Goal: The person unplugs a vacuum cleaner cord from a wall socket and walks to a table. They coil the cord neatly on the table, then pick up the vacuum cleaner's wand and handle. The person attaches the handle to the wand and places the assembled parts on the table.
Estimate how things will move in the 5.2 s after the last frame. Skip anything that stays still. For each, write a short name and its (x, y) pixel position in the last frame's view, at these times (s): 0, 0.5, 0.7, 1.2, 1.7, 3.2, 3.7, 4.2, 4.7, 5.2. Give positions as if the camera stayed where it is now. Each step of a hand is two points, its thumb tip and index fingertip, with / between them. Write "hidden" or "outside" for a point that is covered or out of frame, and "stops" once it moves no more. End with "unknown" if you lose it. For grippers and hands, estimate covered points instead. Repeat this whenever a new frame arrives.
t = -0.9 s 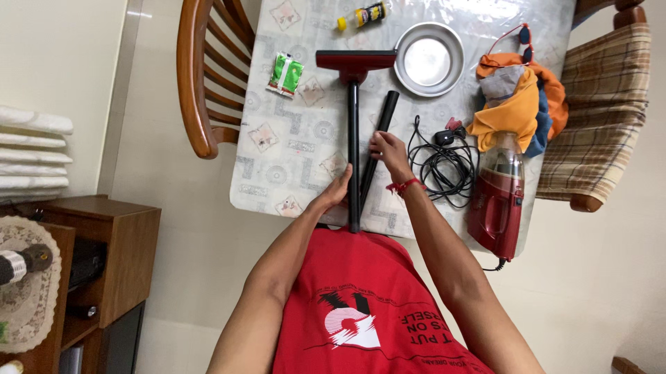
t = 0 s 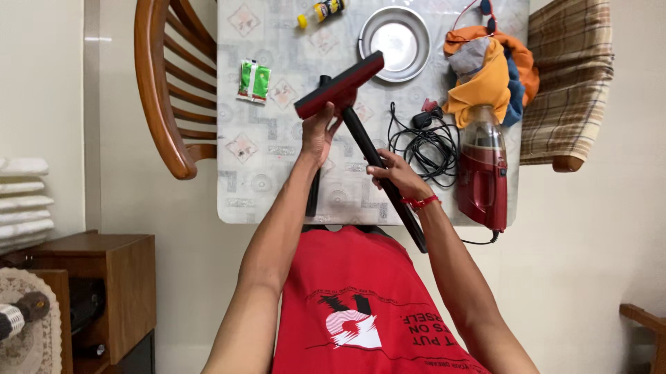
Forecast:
red vacuum floor nozzle: (339, 89) (362, 113) (363, 112) (362, 111) (354, 111) (354, 97) stops
black vacuum extension tube: (386, 182) (406, 205) (406, 212) (411, 192) (395, 177) (405, 169) (351, 141) (348, 135) (343, 161) (338, 156)
black vacuum extension tube: (316, 166) (316, 166) (316, 166) (316, 166) (316, 166) (316, 166) (284, 153) (287, 190) (262, 206) (302, 202)
left hand: (326, 105)/(333, 99) (354, 127)/(362, 128) (367, 130)/(366, 129) (372, 130)/(366, 124) (358, 123)/(361, 122) (342, 120)/(330, 108) (312, 157)/(298, 144) (331, 178)/(328, 186) (319, 191)/(316, 179) (334, 196)/(333, 183)
right hand: (367, 172)/(368, 164) (380, 164)/(377, 172) (373, 167)/(381, 179) (385, 166)/(394, 174) (377, 167)/(385, 175) (419, 129)/(429, 118) (347, 101)/(351, 85) (318, 132)/(316, 100) (355, 175)/(350, 156) (354, 163)/(341, 149)

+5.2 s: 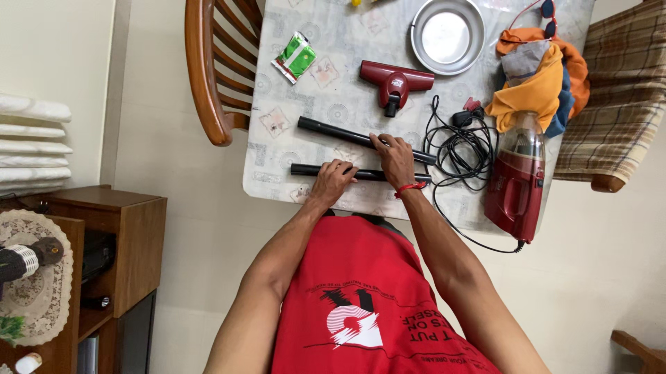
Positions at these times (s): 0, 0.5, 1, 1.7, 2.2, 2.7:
black vacuum extension tube: (366, 140) (359, 144) (353, 142) (359, 145) (354, 144) (352, 144)
black vacuum extension tube: (360, 175) (358, 171) (351, 167) stops
left hand: (356, 181)/(356, 168) (352, 175)/(352, 164) (345, 173)/(346, 162) (349, 172)/(338, 135) (349, 172)/(337, 136) (345, 176)/(331, 135)
right hand: (381, 150)/(371, 134) (375, 149)/(364, 137) (369, 151)/(357, 137) (375, 170)/(395, 146) (371, 178)/(394, 149) (374, 180)/(398, 150)

